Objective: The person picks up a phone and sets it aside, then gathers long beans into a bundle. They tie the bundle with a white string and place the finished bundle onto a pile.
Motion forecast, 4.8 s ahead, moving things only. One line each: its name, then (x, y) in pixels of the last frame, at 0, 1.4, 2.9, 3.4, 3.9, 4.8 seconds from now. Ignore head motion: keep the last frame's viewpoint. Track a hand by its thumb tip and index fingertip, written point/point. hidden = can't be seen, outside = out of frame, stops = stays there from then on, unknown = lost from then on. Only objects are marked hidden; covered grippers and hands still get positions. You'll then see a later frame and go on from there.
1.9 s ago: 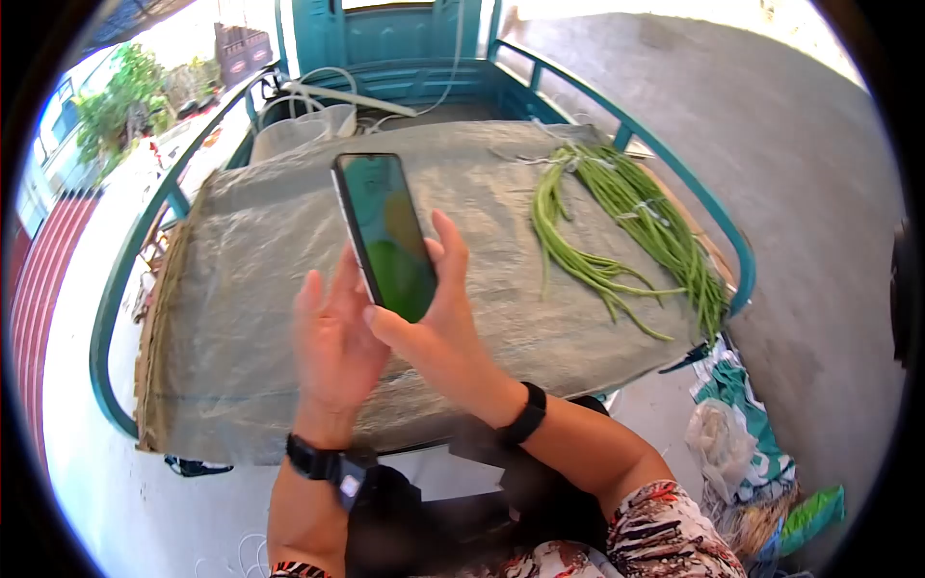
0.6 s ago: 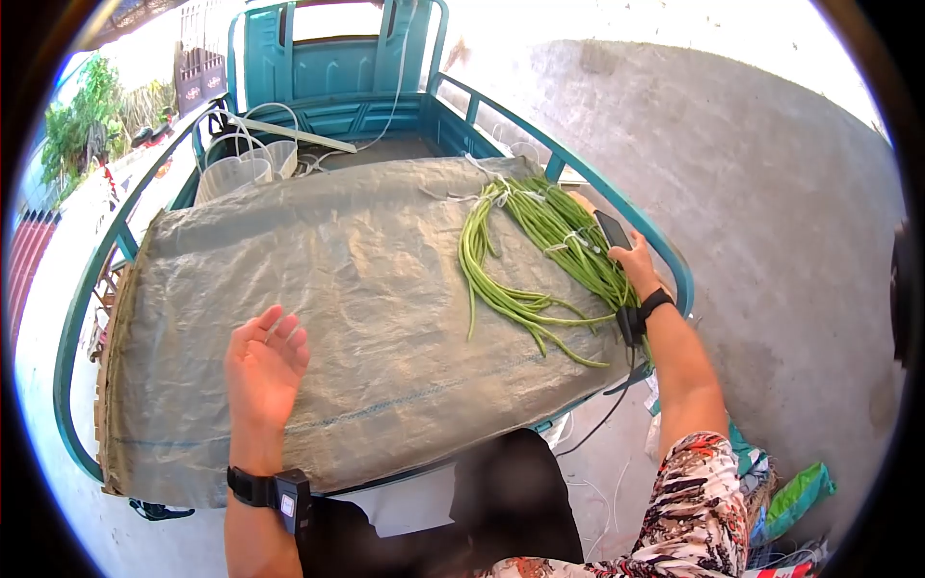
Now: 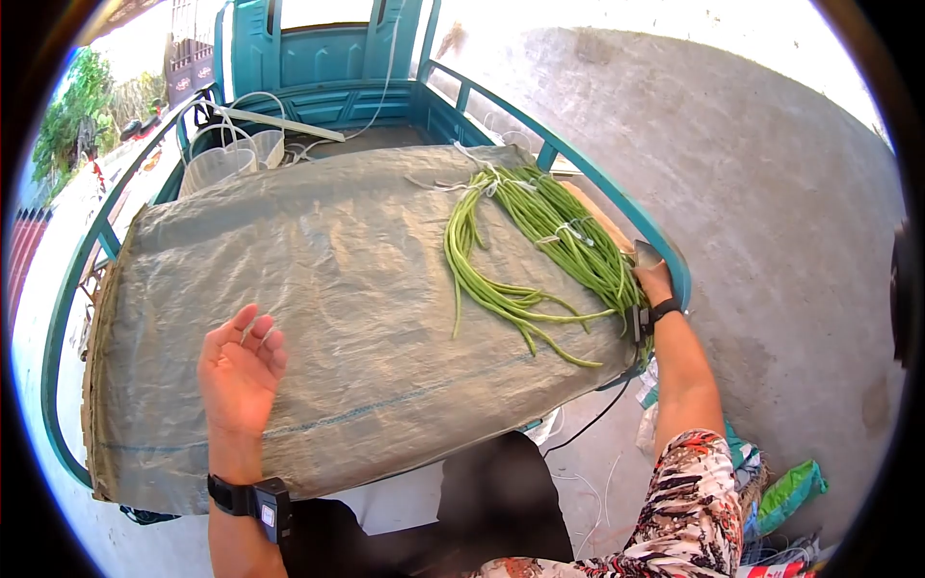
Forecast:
black smartphone: (647, 257) (624, 253) (626, 268) stops
bunch of green long beans: (477, 285) (477, 285) (461, 252) (464, 261) (464, 274) (434, 257)
white string: (486, 184) (486, 184) (474, 186) (465, 188) (413, 215) (426, 207)
left hand: (227, 323)/(252, 308) (230, 325)/(254, 310) (231, 327)/(253, 313) (229, 327)/(252, 315) (231, 327)/(251, 314) (235, 246)/(253, 243)
right hand: (631, 262)/(645, 254) (618, 260)/(627, 274) (443, 230)/(473, 219) (444, 238)/(458, 224) (459, 282)/(457, 248) (415, 242)/(423, 240)

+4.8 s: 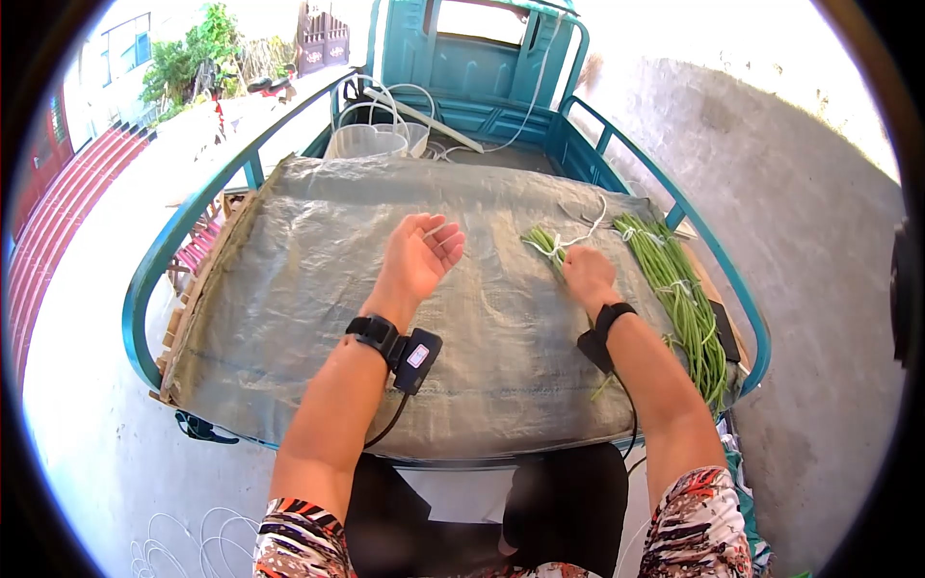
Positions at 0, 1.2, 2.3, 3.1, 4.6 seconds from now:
bunch of green long beans: (581, 282) (588, 308) (577, 304) (552, 311) (537, 309)
left hand: (427, 218)/(442, 221) (446, 250)/(452, 250) (448, 249)/(455, 249) (468, 262)/(477, 263) (438, 245)/(460, 251)
right hand: (568, 264)/(573, 265) (631, 184)/(630, 187) (572, 263)/(578, 260) (538, 259)/(537, 253) (518, 277)/(524, 277)

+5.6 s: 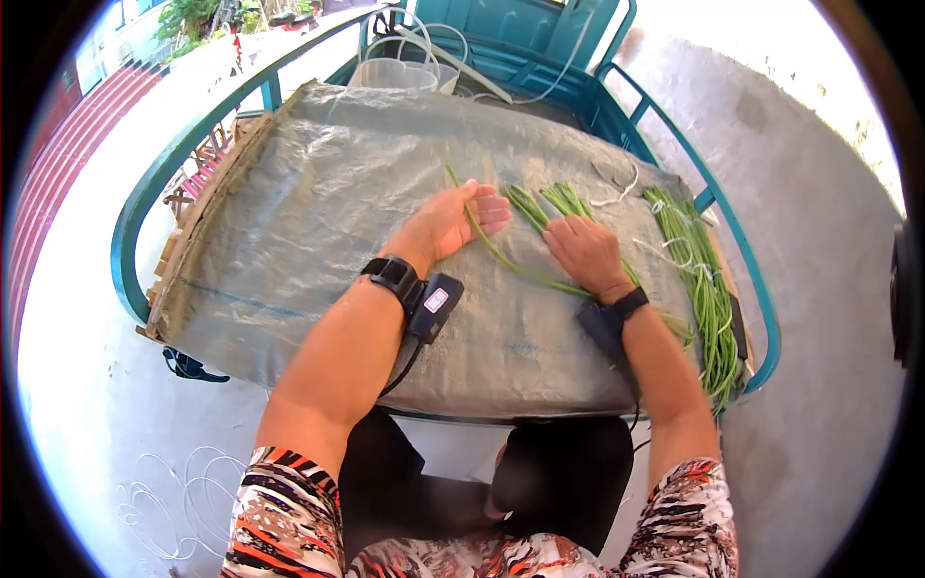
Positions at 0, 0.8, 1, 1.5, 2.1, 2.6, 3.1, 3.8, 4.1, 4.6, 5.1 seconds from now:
bunch of green long beans: (581, 249) (569, 254) (593, 248) (588, 257) (550, 274) (544, 273) (535, 273) (536, 270) (533, 270) (543, 268) (544, 270)
left hand: (474, 182)/(495, 192) (473, 182)/(496, 192) (473, 175)/(498, 183) (479, 178)/(500, 187) (474, 186)/(495, 193) (485, 183)/(507, 191) (490, 183)/(514, 193) (481, 186)/(496, 192) (485, 183)/(505, 189) (486, 181)/(501, 195) (481, 185)/(498, 194)
right hand: (552, 235)/(559, 232) (560, 204)/(564, 210) (504, 223)/(509, 225) (502, 227)/(507, 226) (553, 229)/(559, 227) (543, 211)/(549, 210) (511, 219)/(515, 216) (546, 222)/(552, 223) (525, 223)/(526, 221) (551, 214)/(556, 209) (587, 228)/(600, 225)

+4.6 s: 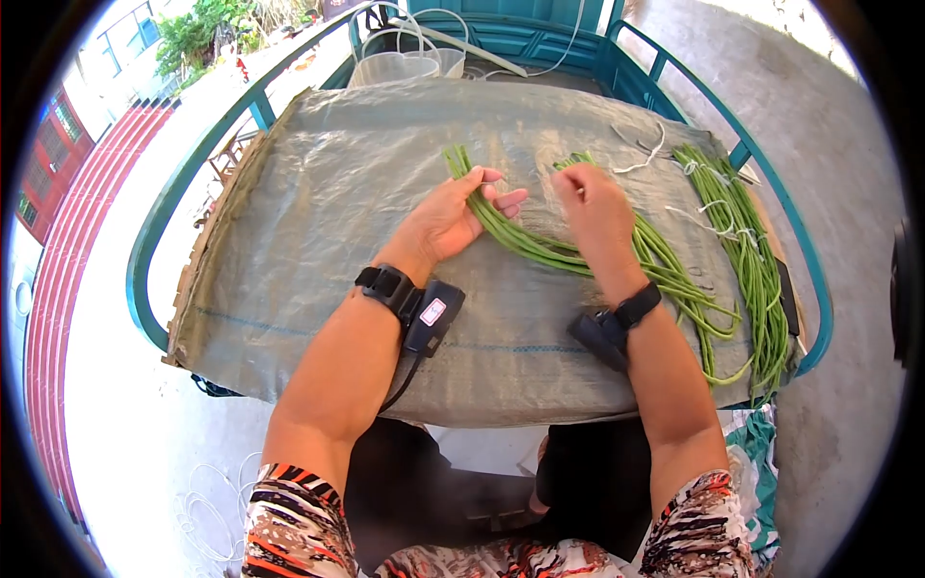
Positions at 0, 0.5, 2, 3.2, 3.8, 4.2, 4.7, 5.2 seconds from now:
right hand: (559, 191)/(566, 184) (609, 201)/(624, 196) (619, 206)/(625, 196) (530, 225)/(533, 218) (607, 201)/(613, 201) (544, 200)/(544, 191) (521, 217)/(521, 206) (532, 206)/(535, 197)

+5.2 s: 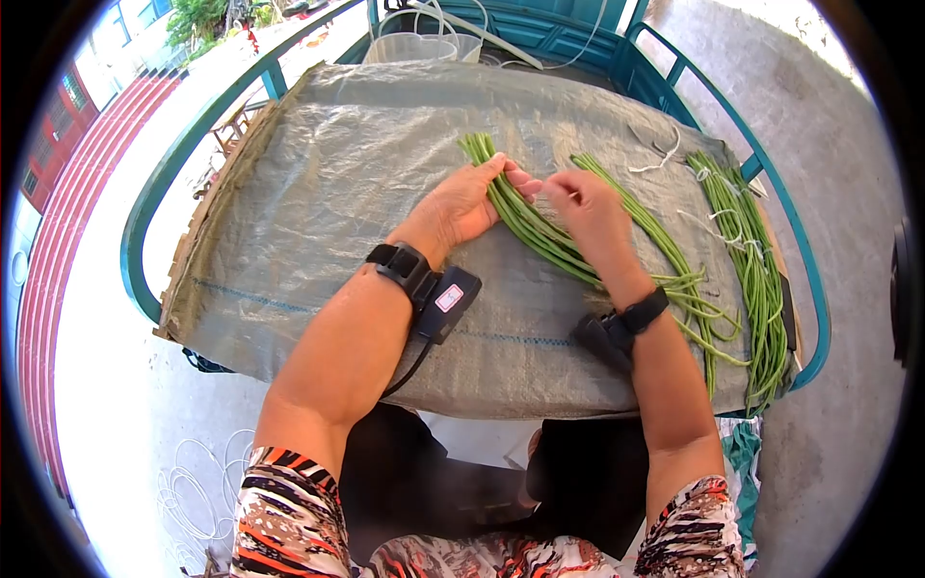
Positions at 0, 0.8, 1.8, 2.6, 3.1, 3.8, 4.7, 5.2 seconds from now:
right hand: (552, 195)/(554, 187) (636, 198)/(639, 196) (540, 203)/(533, 189) (631, 205)/(631, 198) (628, 184)/(632, 184) (549, 191)/(552, 184) (577, 177)/(582, 175) (602, 186)/(605, 180)

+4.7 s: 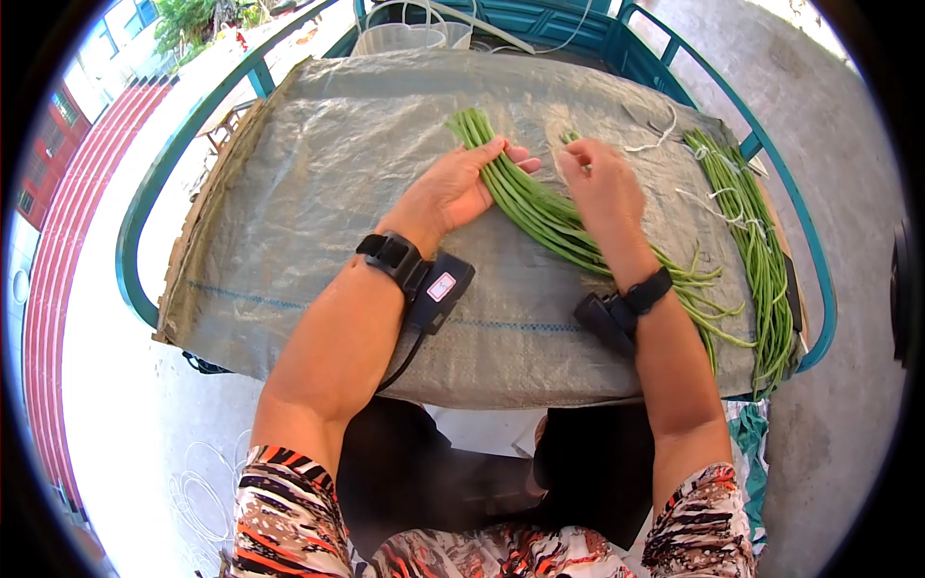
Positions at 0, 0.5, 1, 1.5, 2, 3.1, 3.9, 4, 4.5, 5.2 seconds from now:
bunch of green long beans: (558, 227) (559, 230) (548, 229) (544, 234) (547, 232) (553, 230) (545, 232) (545, 229) (551, 203) (583, 214)
left hand: (499, 137)/(511, 143) (500, 142)/(512, 147) (496, 140)/(511, 147) (498, 140)/(508, 143) (495, 140)/(506, 146) (495, 145)/(511, 149) (495, 136)/(505, 143) (495, 134)/(503, 140) (462, 133)/(469, 137) (466, 137)/(473, 143)
right hand: (569, 158)/(575, 155) (597, 166)/(600, 160) (539, 182)/(538, 167) (530, 192)/(529, 177) (541, 180)/(541, 169) (556, 182)/(555, 175) (534, 196)/(534, 179) (524, 203)/(536, 171) (576, 231)/(568, 195) (753, 257)/(749, 248)

